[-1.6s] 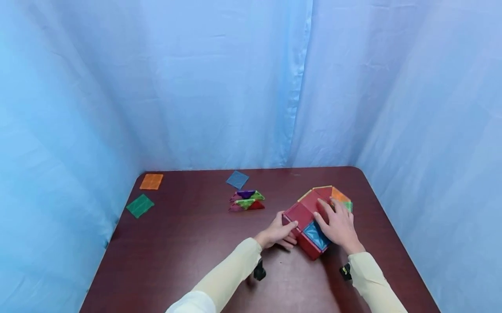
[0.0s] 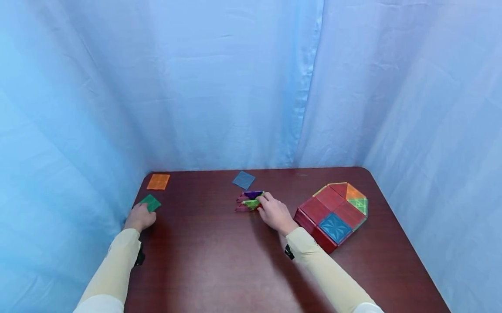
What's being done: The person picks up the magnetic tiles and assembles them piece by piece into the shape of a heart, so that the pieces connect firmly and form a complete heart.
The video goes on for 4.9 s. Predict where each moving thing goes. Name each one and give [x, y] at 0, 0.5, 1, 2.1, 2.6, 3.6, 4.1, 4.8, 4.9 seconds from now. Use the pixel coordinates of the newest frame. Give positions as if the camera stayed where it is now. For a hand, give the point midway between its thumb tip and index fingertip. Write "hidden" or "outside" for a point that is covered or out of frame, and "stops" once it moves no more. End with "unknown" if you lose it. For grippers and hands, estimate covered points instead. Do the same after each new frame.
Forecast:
green square tile: [149, 204] [147, 204] [166, 217] [202, 221] [227, 219] [239, 221] stops
pink, green and red triangle tile strip: [251, 205] [251, 206] [253, 215] [256, 224] [257, 228] stops
left hand: [156, 207] [160, 212] [177, 227] [213, 221] [237, 217] [251, 221] stops
right hand: [262, 203] [260, 203] [265, 211] [270, 222] [269, 227] [266, 231] [262, 203] [260, 186] [261, 190]

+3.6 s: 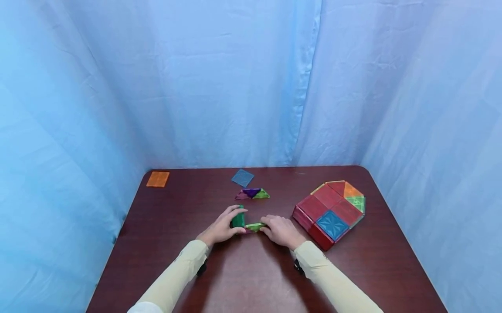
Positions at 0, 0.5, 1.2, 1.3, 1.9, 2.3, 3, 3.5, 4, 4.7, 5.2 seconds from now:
orange square tile: [158, 179] [158, 179] [158, 179] [158, 179] [158, 179] [158, 179] [158, 179] [158, 179] [158, 179] [156, 178] [201, 197]
pink, purple and green triangle tile strip: [252, 194] [252, 194] [250, 193] [251, 193] [252, 197] [252, 200] [252, 205] stops
left hand: [250, 218] [249, 218] [249, 218] [249, 218] [247, 217] [248, 217] [249, 216] [249, 216] [206, 195] [178, 190] [213, 214]
right hand: [264, 228] [261, 201] [259, 184] [260, 188] [262, 196] [262, 200] [263, 205] [266, 206] stops

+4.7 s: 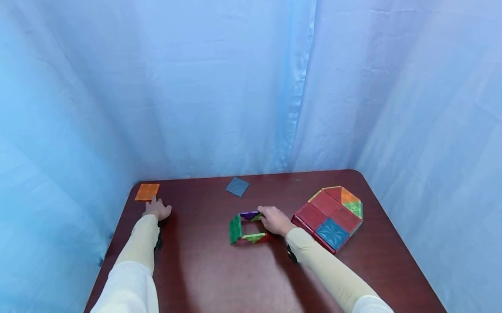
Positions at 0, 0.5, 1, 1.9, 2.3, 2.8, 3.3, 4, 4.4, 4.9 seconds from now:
green square tile: [235, 229] [235, 229] [235, 229] [235, 229] [236, 229] [237, 229] [238, 229] [200, 237] stops
orange square tile: [147, 192] [195, 211] [204, 214] [233, 209] [251, 224] [253, 225] [253, 225] [215, 231] stops
blue square tile: [237, 187] [237, 187] [237, 187] [237, 187] [237, 187] [237, 187] [237, 187] [237, 187] [238, 186] [253, 202]
pink, green and red triangle tile strip: [253, 238] [253, 238] [253, 238] [253, 238] [253, 238] [253, 238] [253, 238] [219, 245] stops
pink, purple and green triangle tile strip: [249, 216] [250, 216] [250, 215] [251, 215] [262, 215] [264, 215] [264, 215] [229, 221] stops
left hand: [171, 202] [209, 226] [211, 217] [236, 208] [254, 223] [256, 223] [257, 225] [222, 232] stops
right hand: [265, 217] [264, 217] [264, 216] [265, 217] [267, 216] [267, 216] [266, 216] [252, 199] [243, 199] [255, 214]

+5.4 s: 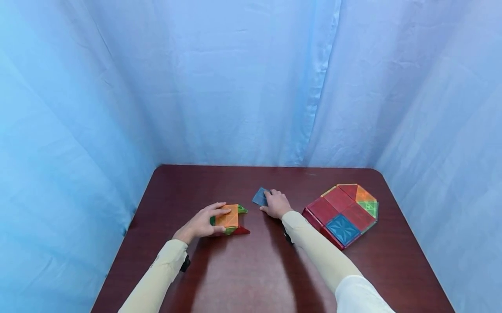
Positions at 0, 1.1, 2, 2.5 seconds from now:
blue square tile: [262, 197] [249, 219] [250, 220] [250, 223]
right hand: [267, 198] [249, 217] [251, 219] [286, 196]

